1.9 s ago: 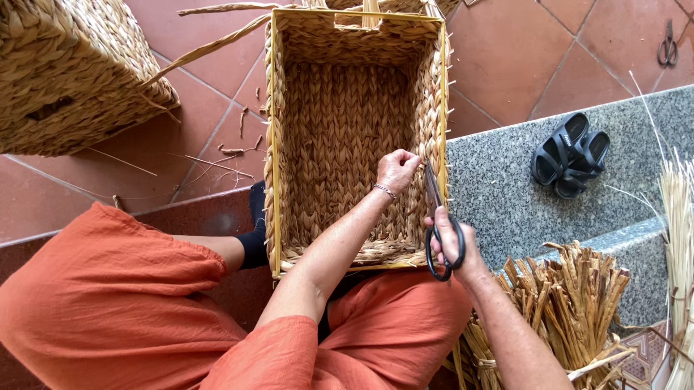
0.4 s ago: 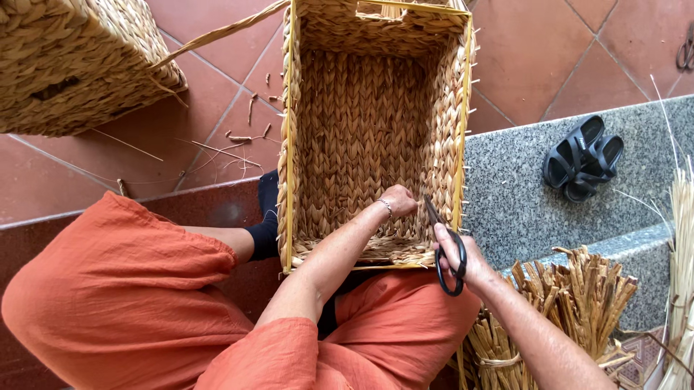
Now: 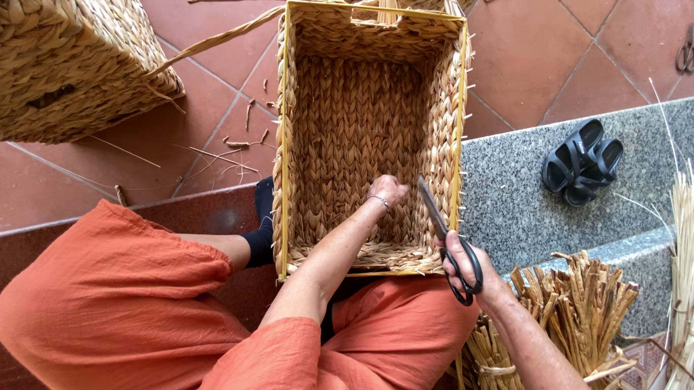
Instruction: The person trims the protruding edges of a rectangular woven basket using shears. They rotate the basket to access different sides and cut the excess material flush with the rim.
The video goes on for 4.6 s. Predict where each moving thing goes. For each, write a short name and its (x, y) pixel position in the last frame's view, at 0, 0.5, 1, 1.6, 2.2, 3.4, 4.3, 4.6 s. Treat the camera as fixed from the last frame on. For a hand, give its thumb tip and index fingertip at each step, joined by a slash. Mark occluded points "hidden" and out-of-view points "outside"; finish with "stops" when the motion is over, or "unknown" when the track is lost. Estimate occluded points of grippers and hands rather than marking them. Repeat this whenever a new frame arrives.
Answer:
rectangular woven basket with yellow rim: (369, 141) (367, 146) (370, 140) (371, 139) (370, 139) (361, 148) (372, 174) (373, 187)
large black-handled shears: (450, 243) (438, 239) (430, 224) (431, 225) (435, 226) (460, 157) (495, 175) (484, 187)
left hand: (404, 192)/(401, 192) (415, 177)/(414, 176) (413, 178)/(411, 179) (410, 175)/(409, 173) (413, 175)/(411, 176) (436, 92)/(430, 95) (317, 168)/(288, 127) (299, 171)/(279, 148)
right hand: (452, 232)/(435, 247) (445, 215)/(425, 241) (433, 200)/(421, 226) (435, 206)/(420, 226) (445, 204)/(419, 228) (475, 143)/(441, 158) (472, 180)/(483, 175) (472, 194)/(476, 185)

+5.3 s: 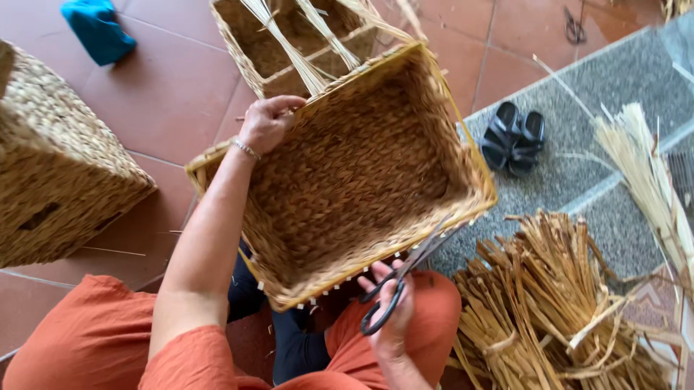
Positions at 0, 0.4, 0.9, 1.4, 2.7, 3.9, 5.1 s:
rectangular woven basket with yellow rim: (345, 179) (339, 202) (328, 209) (318, 211) (319, 210) (317, 213) (324, 205)
large black-handled shears: (401, 276) (374, 286) (487, 286) (466, 292) (461, 261) (455, 236) (469, 274)
left hand: (290, 117)/(301, 105) (328, 129)/(339, 125) (408, 222)/(410, 220) (436, 213)/(432, 216) (421, 211)/(420, 213) (414, 188)/(413, 190) (388, 255)/(387, 254)
right hand: (395, 279)/(395, 262) (364, 299)/(366, 280) (505, 283)/(473, 279) (487, 286)/(452, 288) (473, 237)/(445, 266) (464, 216)/(441, 244) (466, 296)/(474, 266)

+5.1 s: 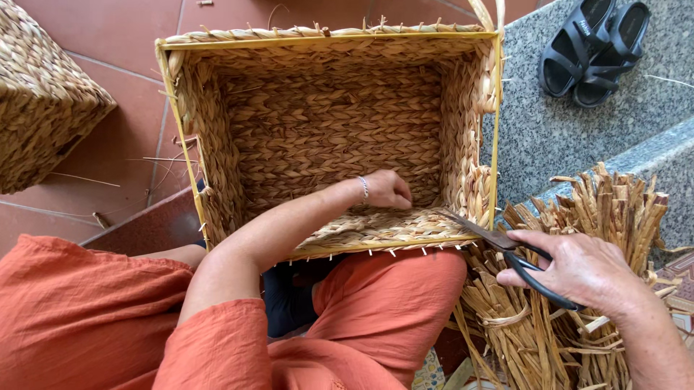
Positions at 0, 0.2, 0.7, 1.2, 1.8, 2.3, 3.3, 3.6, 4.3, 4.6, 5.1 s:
rectangular woven basket with yellow rim: (334, 141) (336, 139) (336, 139) (339, 140) (341, 139) (343, 140) (353, 129) (352, 128) (361, 112) stops
large black-handled shears: (507, 251) (501, 247) (478, 232) (479, 223) (470, 227) (443, 225) (440, 218) (438, 218) (405, 212) (392, 212) (378, 209)
left hand: (407, 206)/(406, 203) (418, 217)/(417, 213) (423, 206)/(421, 205) (389, 203)/(393, 200) (402, 211)/(400, 211) (401, 210)/(400, 210) (406, 196)/(407, 197) (401, 188)/(399, 187) (323, 202)/(321, 201) (318, 196)/(316, 197) (318, 197)/(317, 196)
right hand: (501, 281)/(515, 238) (489, 277)/(503, 234) (465, 258)/(478, 230) (468, 256)/(478, 204) (458, 260)/(468, 213) (432, 242)/(441, 214) (430, 234)/(442, 202) (428, 234)/(437, 201) (411, 242)/(403, 193) (395, 241)/(389, 194) (365, 230)/(367, 196)

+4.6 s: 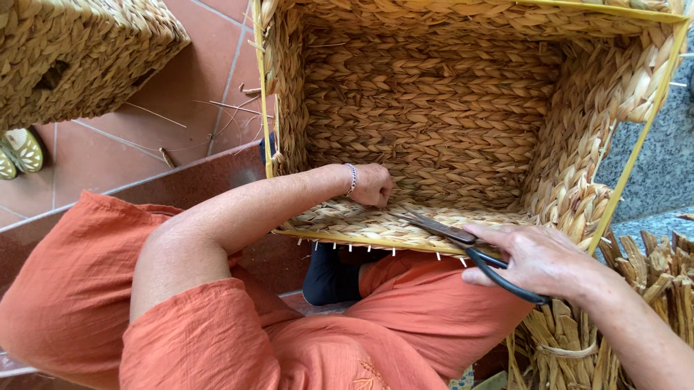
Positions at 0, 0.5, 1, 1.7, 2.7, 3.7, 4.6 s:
rectangular woven basket with yellow rim: (449, 121) (451, 122) (447, 121) (439, 129) (438, 130) (432, 138) (432, 154)
large black-handled shears: (468, 245) (455, 239) (439, 237) (459, 243) (507, 273) (528, 317) outside
left hand: (380, 202)/(377, 202) (380, 203)/(379, 202) (381, 204)/(380, 202) (375, 181)/(387, 175) (438, 211)/(435, 209) (454, 241)/(452, 234) (418, 251)/(409, 237)
right hand: (469, 280)/(466, 223) (438, 262)/(441, 219) (424, 255)/(425, 225) (453, 272)/(452, 218) (505, 298)/(505, 256) (521, 356)/(534, 287) outside

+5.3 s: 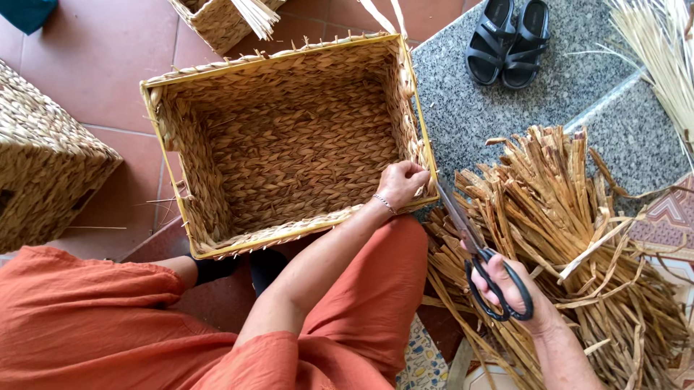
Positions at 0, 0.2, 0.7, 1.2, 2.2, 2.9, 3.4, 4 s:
rectangular woven basket with yellow rim: (293, 146) (292, 147) (288, 148) (290, 147) (294, 147) (307, 138) (309, 135) (299, 147)
large black-handled shears: (483, 257) (474, 250) (452, 225) (473, 242) (471, 141) (450, 140) (454, 138) (535, 232)
left hand: (427, 175)/(422, 175) (423, 173)/(420, 176) (419, 172)/(416, 177) (412, 167)/(412, 171) (416, 163)/(415, 164) (422, 156)/(414, 159) (423, 159)/(420, 154) (230, 243)/(221, 233)
right hand: (498, 258)/(464, 248) (481, 247)/(471, 272) (450, 222)/(450, 247) (473, 247)/(467, 258) (453, 138)/(455, 142) (435, 143)/(433, 145) (441, 140)/(440, 140) (511, 232)/(529, 216)

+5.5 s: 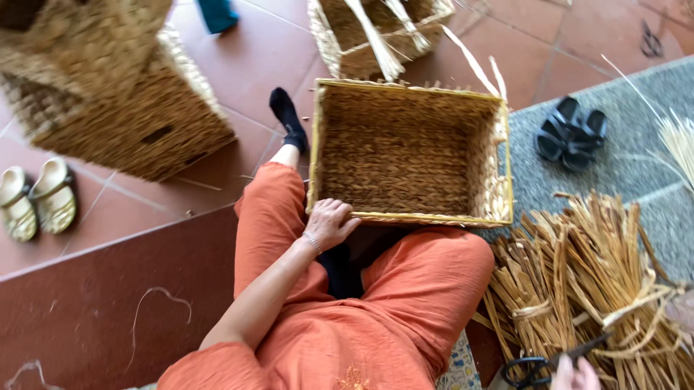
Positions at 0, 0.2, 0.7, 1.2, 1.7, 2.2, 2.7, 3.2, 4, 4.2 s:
rectangular woven basket with yellow rim: (410, 154) (412, 146) (406, 133) (426, 168) (442, 173) (427, 179) (434, 172) (432, 178) (426, 175) (423, 183)
large black-handled shears: (553, 363) (575, 362) stops
left hand: (357, 218)/(349, 214) (359, 210)/(352, 209) (360, 191)/(351, 191) (357, 142)/(349, 143) (372, 150)/(370, 125) (520, 161)/(552, 138) (524, 158)/(536, 142) (506, 171)/(525, 157) (479, 177)/(511, 155) (474, 182)/(509, 162)
right hand: (558, 343)/(567, 344) (539, 293)/(545, 290) (507, 190)/(511, 187) (559, 142)/(550, 151) (555, 155)/(570, 148) (544, 163)/(553, 150) (539, 167)/(545, 154) (542, 165)/(551, 152) (526, 171)/(533, 158) (523, 170)/(534, 159)

